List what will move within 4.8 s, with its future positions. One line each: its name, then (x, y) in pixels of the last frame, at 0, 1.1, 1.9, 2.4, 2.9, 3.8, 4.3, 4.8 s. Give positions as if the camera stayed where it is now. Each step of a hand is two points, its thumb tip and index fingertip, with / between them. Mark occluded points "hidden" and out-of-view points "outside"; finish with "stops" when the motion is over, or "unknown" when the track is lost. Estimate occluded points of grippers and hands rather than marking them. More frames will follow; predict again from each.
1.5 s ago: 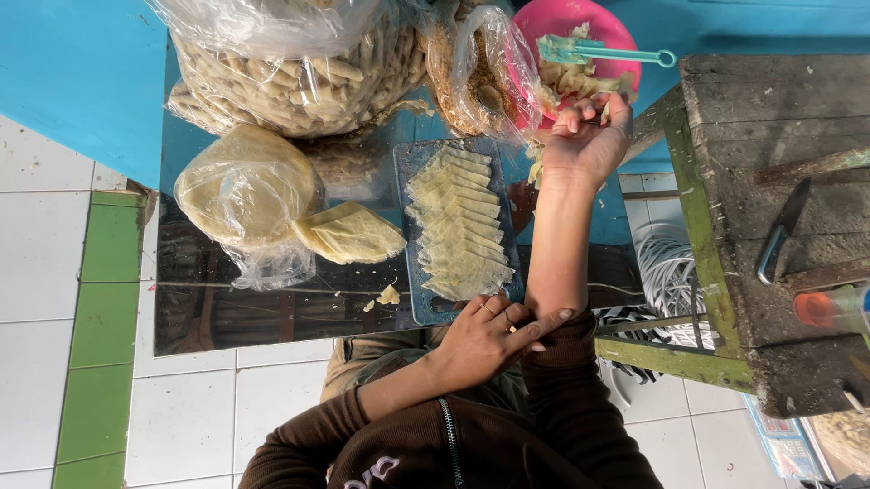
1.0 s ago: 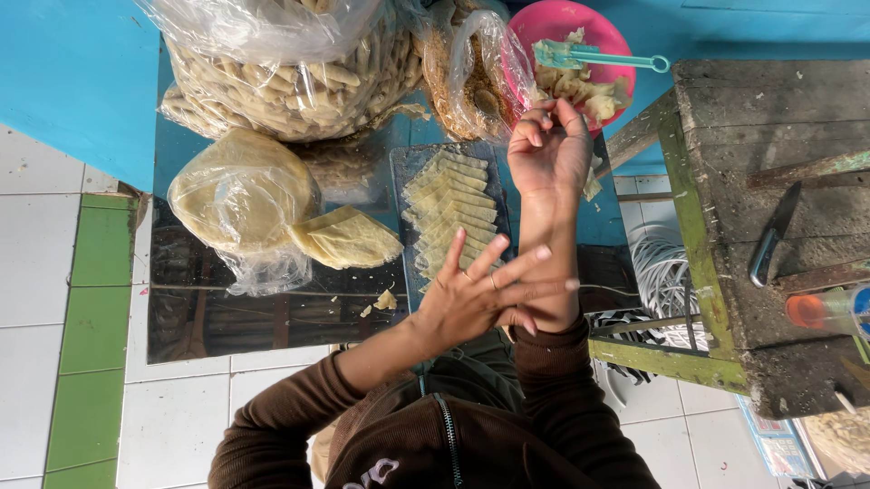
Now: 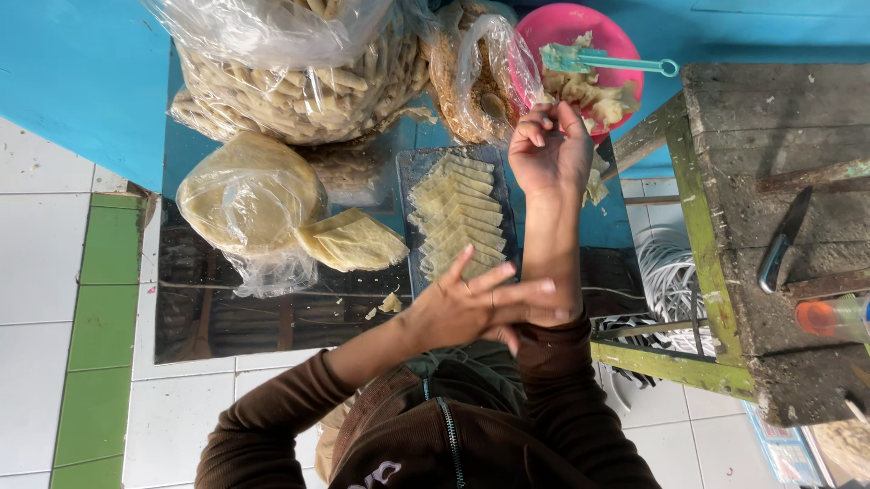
left hand: (526, 354)/(566, 315) (449, 223)/(441, 169) (428, 226)/(435, 209) (432, 239)/(441, 223) (437, 240)/(448, 223) (467, 281)/(464, 204) (470, 302)/(463, 205) (472, 299)/(456, 203)
right hand: (567, 88)/(558, 97) (587, 83)/(587, 85) (644, 57)/(646, 62) (581, 159)/(588, 121) (593, 156)/(589, 142) (532, 270)/(517, 261) (533, 280)/(488, 273) (552, 259)/(479, 285)

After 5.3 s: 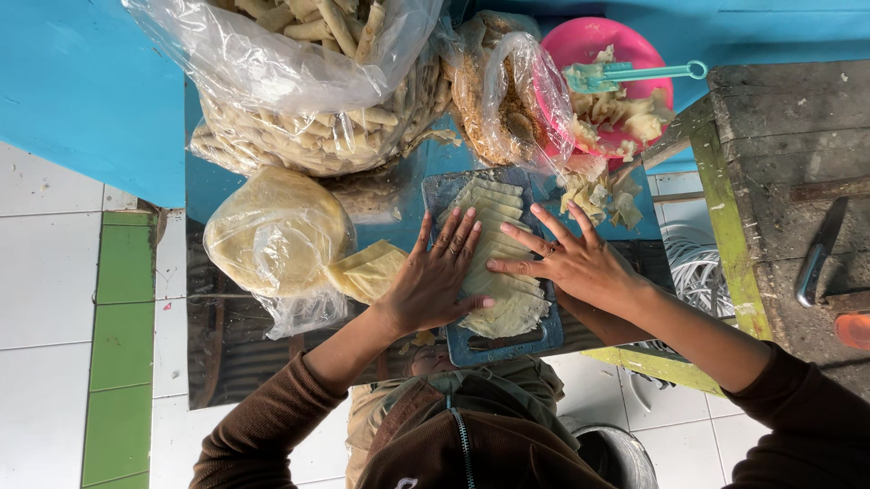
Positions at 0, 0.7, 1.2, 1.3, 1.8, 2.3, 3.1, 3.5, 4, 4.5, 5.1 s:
right hand: (553, 259)/(492, 266) (564, 288)/(505, 296) (580, 279)/(527, 266) (568, 271)/(512, 258) (569, 233)/(530, 216) (637, 174)/(635, 145) (651, 197)/(618, 180) (671, 170)/(645, 147) (671, 185)/(638, 167) (561, 250)/(522, 241) (547, 242)/(497, 256)

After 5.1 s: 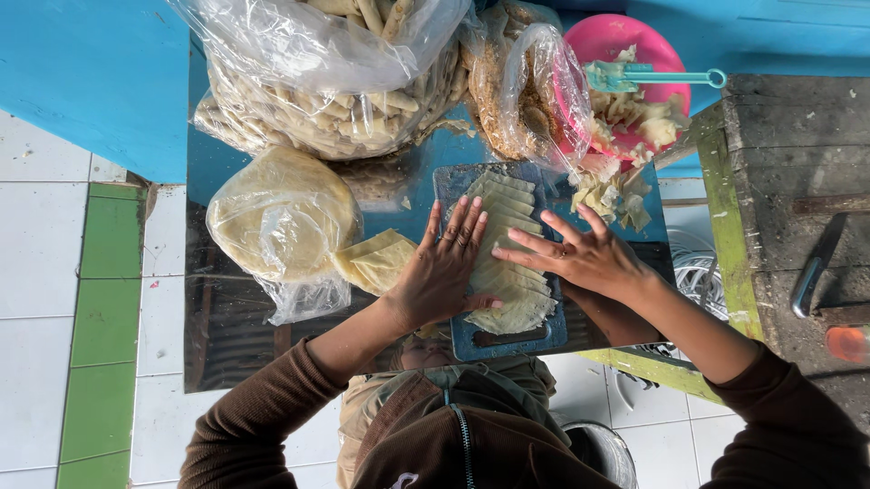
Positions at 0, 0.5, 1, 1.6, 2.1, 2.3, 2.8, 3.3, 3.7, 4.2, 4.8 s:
right hand: (550, 239)/(500, 251) (561, 198)/(494, 203) (686, 170)/(659, 151) (676, 189)/(648, 168) (670, 200)/(644, 183) (653, 206)/(622, 188) (551, 208)/(504, 201) (565, 199)/(499, 196) (683, 163)/(650, 148) (676, 175)/(640, 167) (554, 222)/(512, 219)

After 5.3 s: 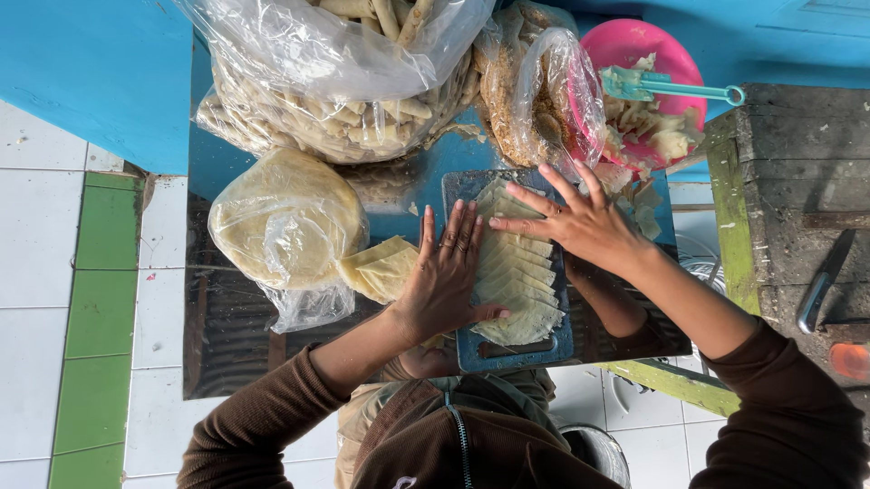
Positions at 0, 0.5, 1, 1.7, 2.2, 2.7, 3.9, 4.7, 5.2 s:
small clear plastic spoon: (552, 129) (552, 129) (552, 129) (552, 129) (552, 129) (552, 129) (564, 134) (541, 261) (523, 309)
left hand: (510, 313)/(477, 217) (511, 315)/(478, 216) (510, 313)/(476, 214) (503, 309)/(473, 207) (502, 304)/(471, 205) (497, 304)/(465, 205) (475, 313)/(459, 302) (495, 339)/(479, 303) (500, 324)/(482, 294)
right hand: (558, 210)/(494, 226) (566, 188)/(503, 171) (579, 208)/(533, 176) (500, 357)/(532, 297) (501, 379)/(519, 316) (523, 334)/(545, 301) (579, 150)/(580, 141) (588, 283)/(581, 272) (561, 322)/(562, 311)

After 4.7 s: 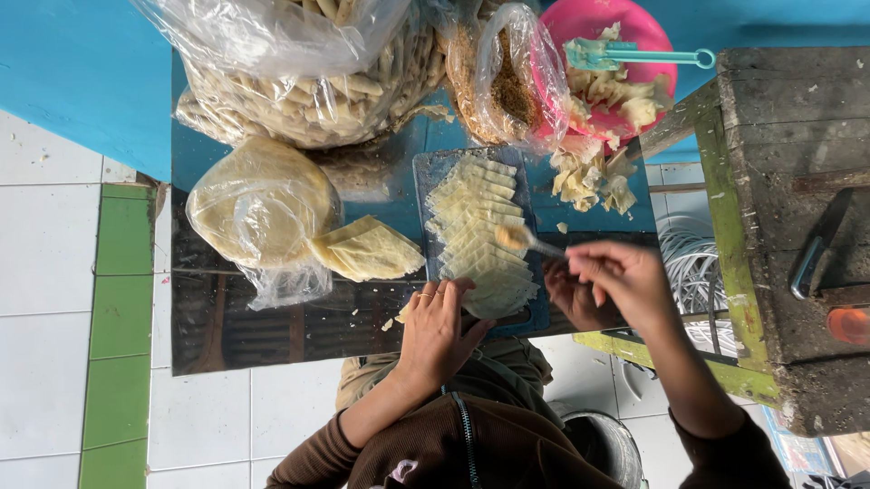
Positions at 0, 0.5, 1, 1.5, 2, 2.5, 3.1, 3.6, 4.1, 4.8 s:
small clear plastic spoon: (530, 243) (512, 290) (525, 271) (525, 106) stops
thin pale spring roll wrapper: (495, 296) (496, 294) (493, 296) (496, 294) (501, 293) (487, 294) (489, 292) (488, 293) (489, 292) (486, 275)
left hand: (487, 322)/(468, 286) (490, 307)/(470, 277) (475, 306)/(454, 278) (477, 313)/(462, 287) (473, 324)/(481, 301) (478, 313)/(480, 305) (474, 314)/(481, 302) (475, 306)/(479, 296) (478, 308)/(480, 296) (476, 278)/(468, 271)
right hand: (580, 264)/(573, 253) (553, 302)/(553, 291) (562, 282)/(566, 278) (551, 168)/(560, 142) (519, 298)/(537, 286) (496, 316)/(498, 296) (508, 303)/(506, 295) (499, 306)/(503, 295) (503, 303)/(504, 293) (513, 286)/(499, 272)

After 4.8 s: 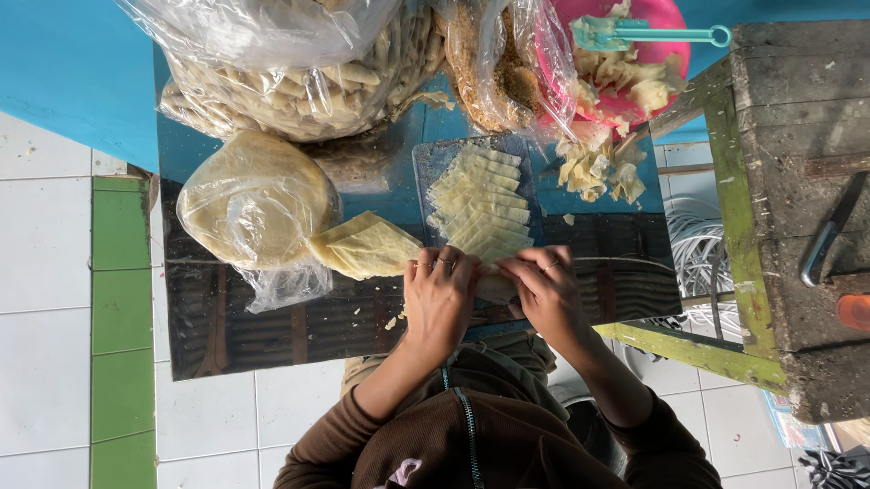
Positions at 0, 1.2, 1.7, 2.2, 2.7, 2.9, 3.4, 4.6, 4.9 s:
small clear plastic spoon: (527, 90) hidden (539, 97) (543, 90) (528, 257) (521, 273) (527, 272) (529, 89) (529, 89)
left hand: (478, 268)/(470, 262) (489, 278)/(482, 268) (483, 281)/(482, 264) (481, 281)/(479, 261) (500, 294)/(470, 255) (500, 288)/(468, 250) (458, 264)/(453, 244) (476, 303)/(482, 282) (479, 297)/(486, 285)
right hand: (516, 275)/(502, 262) outside (558, 121)/(559, 105) (570, 112)/(565, 101) (570, 274)/(560, 260) (558, 294)/(552, 278) (558, 296)/(556, 284) (525, 286)/(536, 284) (525, 284)/(531, 272)

